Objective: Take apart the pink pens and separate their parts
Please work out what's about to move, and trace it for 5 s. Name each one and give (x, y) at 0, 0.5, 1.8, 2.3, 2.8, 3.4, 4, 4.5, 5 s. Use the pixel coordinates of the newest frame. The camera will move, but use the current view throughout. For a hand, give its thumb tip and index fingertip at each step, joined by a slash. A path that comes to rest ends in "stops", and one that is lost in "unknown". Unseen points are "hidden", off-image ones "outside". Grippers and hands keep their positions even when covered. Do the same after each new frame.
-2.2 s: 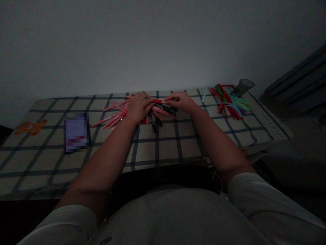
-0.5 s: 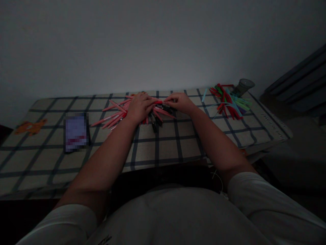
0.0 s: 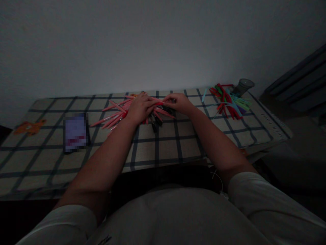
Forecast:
right hand: (161, 105)/(162, 103) (165, 96)/(167, 98) (179, 101)/(177, 100) (168, 99)/(165, 97) (163, 103)/(162, 102) (164, 102)/(163, 101) (163, 103)/(162, 102) stops

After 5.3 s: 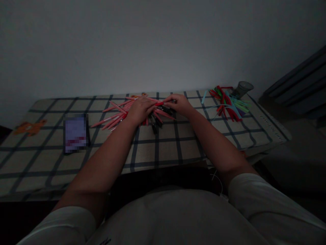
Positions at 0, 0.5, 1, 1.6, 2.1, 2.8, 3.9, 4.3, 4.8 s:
red pen: (158, 104) (158, 105) (158, 106) (158, 105) (158, 105) (159, 105) (159, 104) (170, 98) (169, 101)
left hand: (155, 106)/(159, 103) (156, 107)/(160, 104) (156, 108)/(159, 104) (155, 108)/(159, 104) (156, 107)/(158, 104) (155, 108)/(157, 105) (156, 107)/(158, 103) (160, 115)/(167, 106) (164, 121)/(169, 113)
right hand: (164, 105)/(162, 103) (163, 104)/(163, 107) (163, 107)/(163, 105) (163, 105)/(163, 106) (164, 104)/(167, 108) (163, 105)/(166, 108) (164, 102)/(165, 105) (170, 84)/(172, 95) (167, 88)/(170, 97)

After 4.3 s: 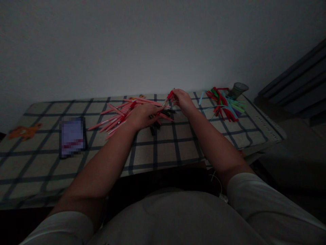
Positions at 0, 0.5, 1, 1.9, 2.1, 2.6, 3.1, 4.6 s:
left hand: (158, 117)/(164, 107) (162, 123)/(167, 114) (161, 122)/(166, 113) (160, 121)/(163, 113) (161, 122)/(165, 112) (161, 123)/(165, 113) (160, 122)/(164, 114) (160, 120)/(165, 110)
right hand: (167, 86)/(169, 97) (165, 90)/(168, 98) (166, 91)/(168, 98) (163, 94)/(166, 97) stops

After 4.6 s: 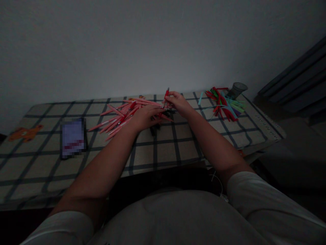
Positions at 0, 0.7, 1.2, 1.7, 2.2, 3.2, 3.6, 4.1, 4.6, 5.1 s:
red pen: (166, 98) (187, 104) (189, 105) stops
black pen: hidden (163, 111) (163, 111) (163, 111) (159, 109) (149, 102) (149, 100) (155, 107) stops
left hand: (160, 121)/(165, 110) (159, 114)/(162, 108) (157, 113)/(161, 107) (157, 113)/(160, 107) (154, 111)/(157, 105) (154, 104)/(155, 108) (151, 103)/(152, 101) (155, 110)/(156, 104) (156, 110)/(158, 107) (155, 110)/(158, 109)
right hand: (163, 97)/(166, 97) (184, 99)/(184, 98) (186, 103)/(187, 100) (187, 103)/(188, 99) (166, 111)/(167, 112) (159, 114)/(159, 116) (159, 98)/(163, 109) (158, 101)/(165, 111) stops

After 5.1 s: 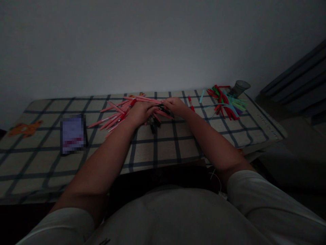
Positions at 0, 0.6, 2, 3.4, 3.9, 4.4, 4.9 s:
right hand: (160, 100)/(167, 109) (160, 103)/(167, 109) (161, 106)/(164, 104) (162, 103)/(166, 108) stops

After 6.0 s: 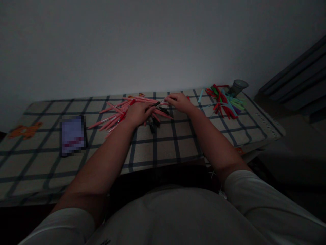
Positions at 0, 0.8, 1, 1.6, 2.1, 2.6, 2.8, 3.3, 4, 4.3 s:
right hand: (164, 98)/(166, 104) (163, 103)/(164, 104) (170, 99)/(170, 101) (179, 104)/(176, 103) (177, 103)/(173, 100) (175, 101)/(171, 99) (176, 101)/(172, 95) (176, 103)/(175, 105) (166, 96)/(166, 101) (161, 105)/(162, 106)

